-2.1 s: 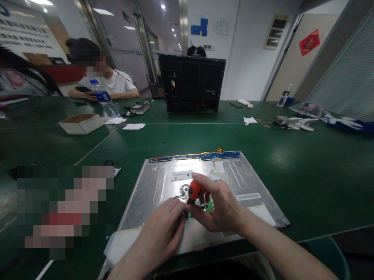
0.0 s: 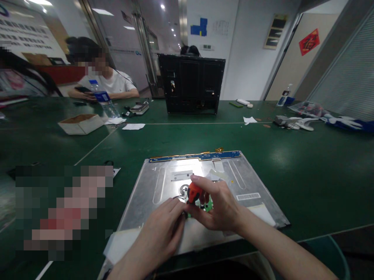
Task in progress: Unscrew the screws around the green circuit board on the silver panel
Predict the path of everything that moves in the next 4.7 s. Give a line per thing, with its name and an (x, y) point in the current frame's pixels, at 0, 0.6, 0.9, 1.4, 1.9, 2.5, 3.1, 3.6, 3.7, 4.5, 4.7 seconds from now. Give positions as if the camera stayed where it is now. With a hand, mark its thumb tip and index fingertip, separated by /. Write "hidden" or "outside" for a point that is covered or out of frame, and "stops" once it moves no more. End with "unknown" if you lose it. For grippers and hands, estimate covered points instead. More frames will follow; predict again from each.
right hand: (189, 208)/(191, 180) (191, 206)/(192, 180) (192, 206)/(191, 178) (192, 206)/(191, 180) (196, 204)/(192, 178) (193, 206)/(189, 181) (189, 208)/(189, 182) (194, 205)/(192, 179) (191, 206)/(191, 182) stops

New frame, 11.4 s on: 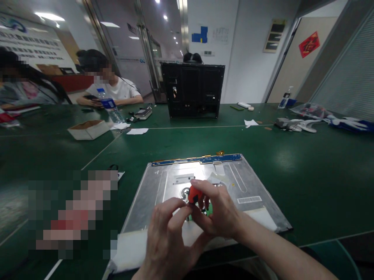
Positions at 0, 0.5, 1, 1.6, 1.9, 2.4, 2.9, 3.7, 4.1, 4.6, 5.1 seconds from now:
left hand: (203, 219)/(194, 211) (197, 219)/(197, 217) (197, 225)/(200, 215) (190, 222)/(195, 216) (176, 215)/(180, 210) (185, 218)/(190, 222) (186, 222)/(192, 223) (185, 220)/(191, 221) stops
right hand: (192, 207)/(191, 184) (192, 209)/(192, 183) (192, 209)/(194, 180) (192, 208)/(192, 183) (195, 207)/(192, 184) (189, 211)/(189, 188) (190, 212)/(195, 187) (188, 209)/(188, 184) (190, 209)/(193, 181) (195, 205)/(195, 176) (190, 207)/(193, 174)

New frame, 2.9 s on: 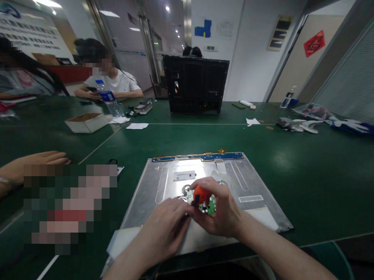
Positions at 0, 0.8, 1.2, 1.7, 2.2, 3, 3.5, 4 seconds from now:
red and black screwdriver: (200, 195) (195, 195) (197, 192) (199, 190) (195, 189) (194, 190) stops
right hand: (192, 210)/(199, 185) (191, 207)/(192, 182) (193, 207)/(197, 178) (197, 203)/(199, 174) (192, 204)/(197, 172) (194, 204)/(195, 177) (192, 206)/(192, 179) (191, 208)/(194, 182)

